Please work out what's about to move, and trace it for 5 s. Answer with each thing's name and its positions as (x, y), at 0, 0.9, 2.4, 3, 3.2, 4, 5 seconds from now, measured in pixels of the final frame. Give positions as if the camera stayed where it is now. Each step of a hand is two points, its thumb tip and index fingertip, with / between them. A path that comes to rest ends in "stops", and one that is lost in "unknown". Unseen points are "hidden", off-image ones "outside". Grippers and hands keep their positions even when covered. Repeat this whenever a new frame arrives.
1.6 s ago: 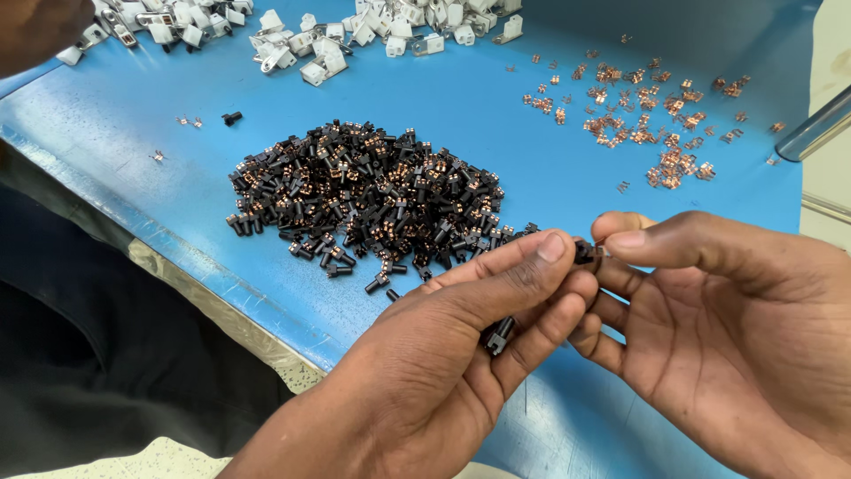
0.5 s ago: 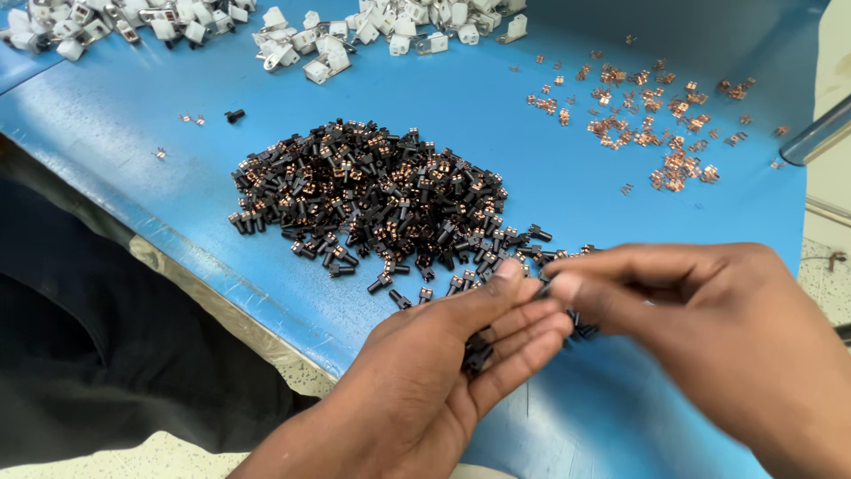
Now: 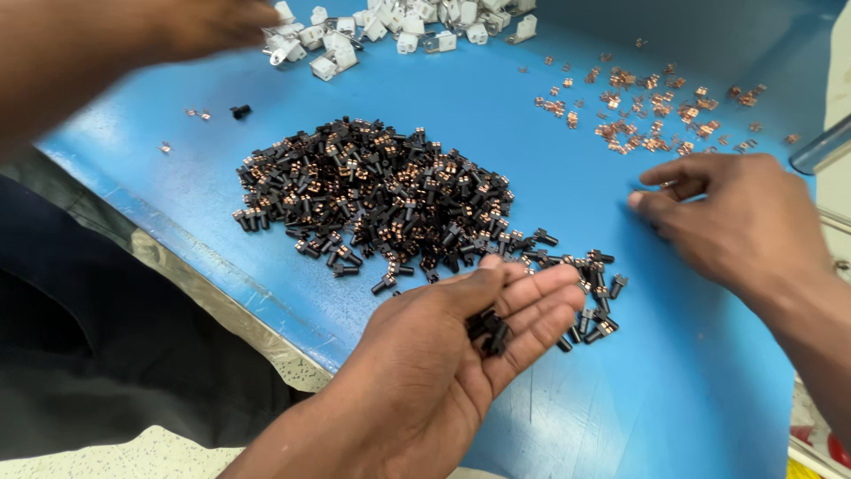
handful of black plastic plungers: (488, 331) (488, 346) (475, 310) (464, 325) (480, 327) (490, 342) (499, 345)
black plastic plunger: hidden hidden hidden hidden hidden (521, 286) (567, 271)
small copper contact clip: (633, 197) (571, 260) hidden hidden hidden hidden hidden
left hand: (491, 261)/(533, 274) (529, 250)/(545, 276) (485, 267)/(503, 251) (466, 272)/(504, 278) (497, 268)/(527, 262) (508, 241)/(537, 287) (541, 253)/(568, 268)
right hand: (642, 206)/(655, 197) (593, 277)/(601, 232) (643, 165)/(638, 156) (612, 224)/(624, 223) (616, 243)/(621, 243) (616, 271)/(600, 263) (599, 260)/(566, 267)

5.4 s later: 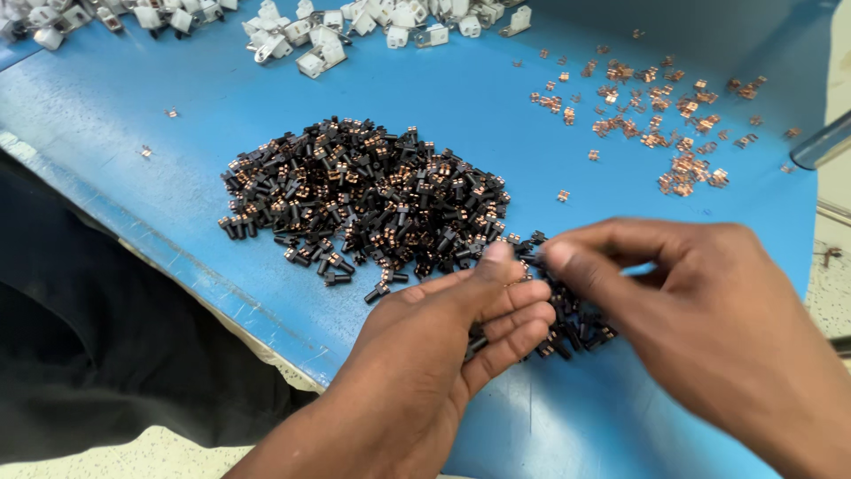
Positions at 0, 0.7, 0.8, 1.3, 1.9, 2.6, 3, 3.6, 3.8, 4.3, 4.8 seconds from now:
handful of black plastic plungers: (475, 342) (462, 339) (471, 335) (486, 338) (472, 349) (488, 309) (487, 333) (477, 370) (463, 340) hidden hidden
black plastic plunger: hidden (511, 268) (522, 265) (559, 256) (527, 266) hidden hidden hidden hidden hidden hidden
black plastic plunger: hidden hidden hidden hidden hidden hidden (555, 254) (544, 261) (540, 264) hidden hidden
small copper contact clip: (562, 196) (565, 228) (565, 233) (567, 255) hidden hidden hidden hidden hidden hidden hidden
small copper contact clip: (593, 154) (593, 154) (593, 154) (593, 154) (593, 154) (574, 210) (561, 246) hidden hidden hidden hidden
left hand: (488, 261)/(514, 278) (496, 245)/(512, 269) (501, 247)/(515, 267) (529, 245)/(559, 245) (506, 260)/(511, 278) (475, 248)/(501, 249) (527, 254)/(555, 253) (546, 304)/(564, 310) (511, 272)/(527, 274) (494, 315)/(499, 259) (472, 271)/(494, 286)
right hand: (568, 268)/(562, 261) (589, 216)/(593, 223) (600, 212)/(596, 218) (600, 244)/(557, 260) (564, 264)/(558, 257) (605, 171)/(606, 169) (601, 239)/(577, 241) (616, 291)/(610, 267) (563, 284)/(541, 253) (595, 181)/(608, 193) (610, 166)/(610, 169)

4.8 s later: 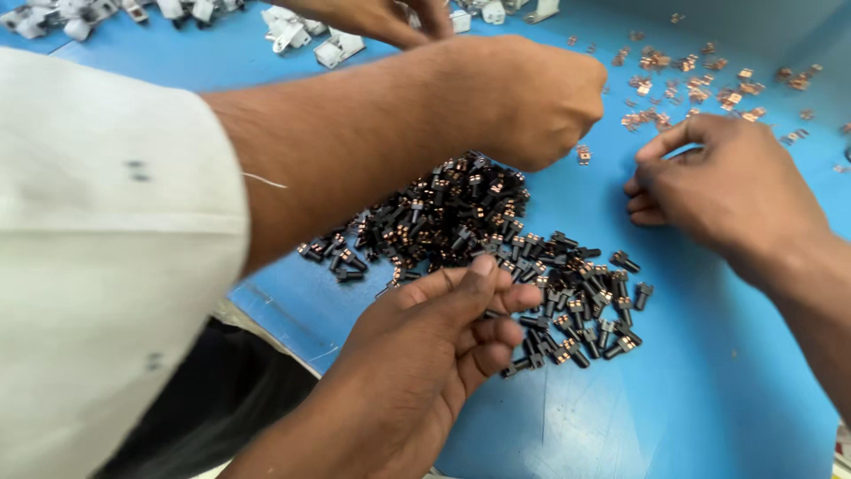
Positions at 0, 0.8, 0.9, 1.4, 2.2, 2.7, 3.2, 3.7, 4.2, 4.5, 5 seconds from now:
black plastic plunger: hidden hidden hidden hidden (586, 278) (567, 268) (578, 263) (575, 265) (578, 276) (581, 271) (577, 267)
small copper contact clip: hidden hidden hidden hidden hidden (575, 271) (582, 262) (587, 267) (590, 266) (592, 265) hidden
left hand: (488, 271)/(511, 286) (513, 267)/(527, 288) (523, 273)/(531, 287) (530, 293)/(544, 287) (552, 284)/(560, 267) (550, 285)/(543, 263) (561, 280)/(553, 262) (557, 284)/(546, 264) (563, 298)/(553, 271) (563, 286)/(556, 265) (553, 276)/(550, 259)
right hand: (639, 162)/(639, 166) (633, 195)/(643, 184) (630, 195)/(639, 191) (591, 202)/(606, 190) (631, 272)/(629, 229) (608, 284)/(600, 242) (616, 273)/(618, 242) (612, 282)/(603, 246) (621, 288)/(614, 262) (624, 277)/(624, 245) (603, 287)/(600, 240)

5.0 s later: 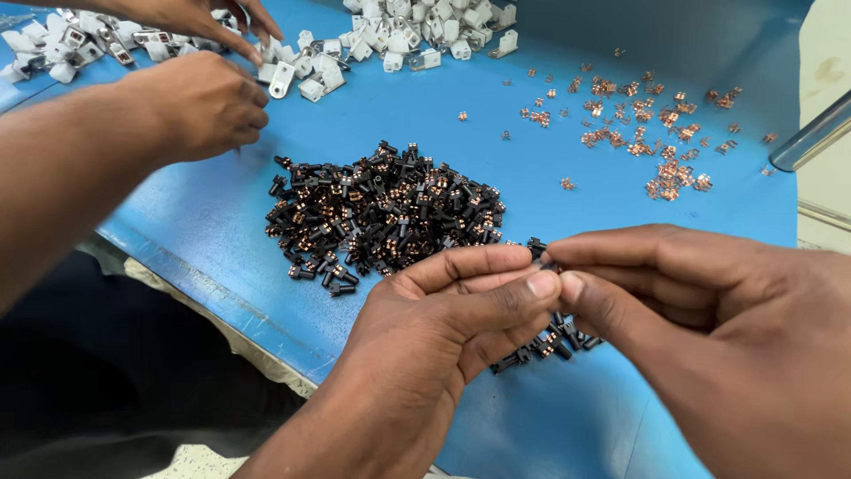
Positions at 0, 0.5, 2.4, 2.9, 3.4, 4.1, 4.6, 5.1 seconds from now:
handful of black plastic plungers: hidden hidden hidden hidden hidden (481, 267) (514, 337) (530, 278)
left hand: (530, 276)/(528, 263) (524, 313)/(525, 286) unknown
right hand: (576, 284)/(570, 243) (564, 332)/(555, 259) (659, 297)/(651, 291) (658, 301)/(653, 290) (657, 298)/(652, 288) (661, 279)/(652, 271) (649, 273)/(645, 266) (665, 292)/(658, 283)

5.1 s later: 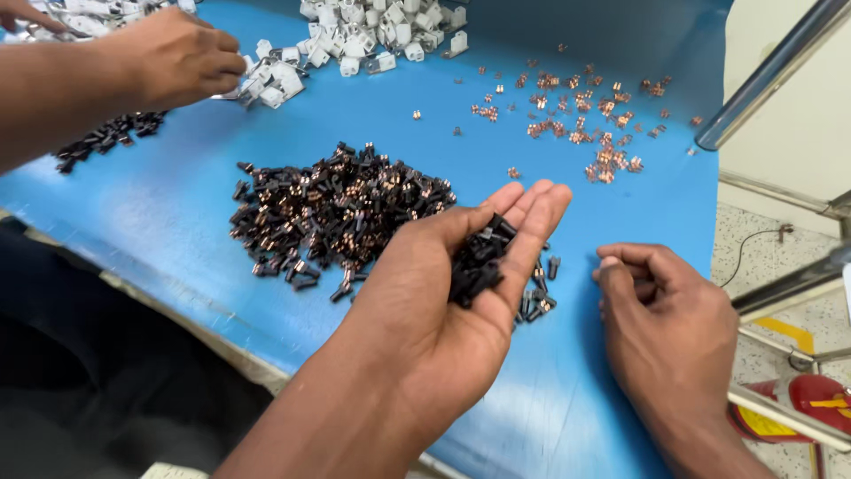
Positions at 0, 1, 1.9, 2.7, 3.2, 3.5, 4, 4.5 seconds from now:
handful of black plastic plungers: (479, 259) (484, 335) (454, 308) (462, 318) (470, 324) (467, 316) (458, 328) (429, 311)
black plastic plunger: hidden hidden (507, 241) (509, 257) (527, 257) (517, 254) (493, 265) (468, 239)
small copper contact clip: hidden hidden hidden (528, 197) (523, 195) (542, 178) hidden hidden
left hand: (484, 204)/(517, 196) (515, 249)/(533, 262) (483, 240)/(491, 249) (491, 248)/(492, 269) (507, 246)/(509, 260) (503, 248)/(505, 262) (477, 254)/(482, 265) (448, 233)/(459, 249)
right hand: (610, 267)/(606, 259) (545, 269)/(540, 243) (564, 230)/(574, 217) (519, 208)/(536, 204) (525, 196)/(536, 201) (554, 180)/(553, 187) (533, 199)/(538, 192) (547, 170)/(545, 178)

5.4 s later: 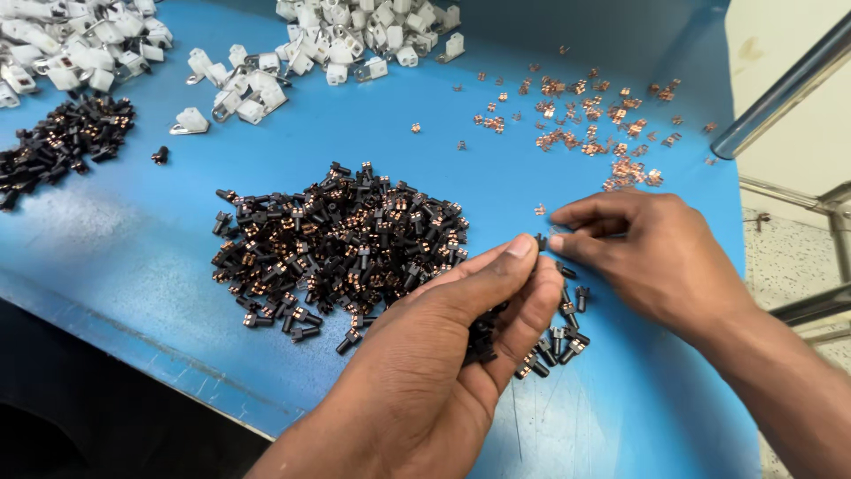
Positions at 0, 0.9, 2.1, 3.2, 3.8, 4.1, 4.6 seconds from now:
handful of black plastic plungers: (483, 335) (316, 348) (446, 375) (408, 373) (434, 406) (426, 381) (442, 371)
black plastic plunger: hidden (346, 250) (523, 276) hidden hidden hidden hidden
black plastic plunger: hidden hidden hidden hidden hidden (455, 310) (511, 269)
left hand: (513, 253)/(539, 255) (318, 270)/(343, 269) (483, 281)/(524, 291) (424, 300)/(460, 307) (459, 314)/(500, 324) (435, 288)/(474, 301) (478, 273)/(514, 290)
right hand: (554, 238)/(561, 223) (591, 352)/(579, 335) (591, 265)/(575, 247) (516, 297)/(515, 289) (510, 325)/(512, 320) (545, 212)/(557, 204) (584, 248)/(567, 244)

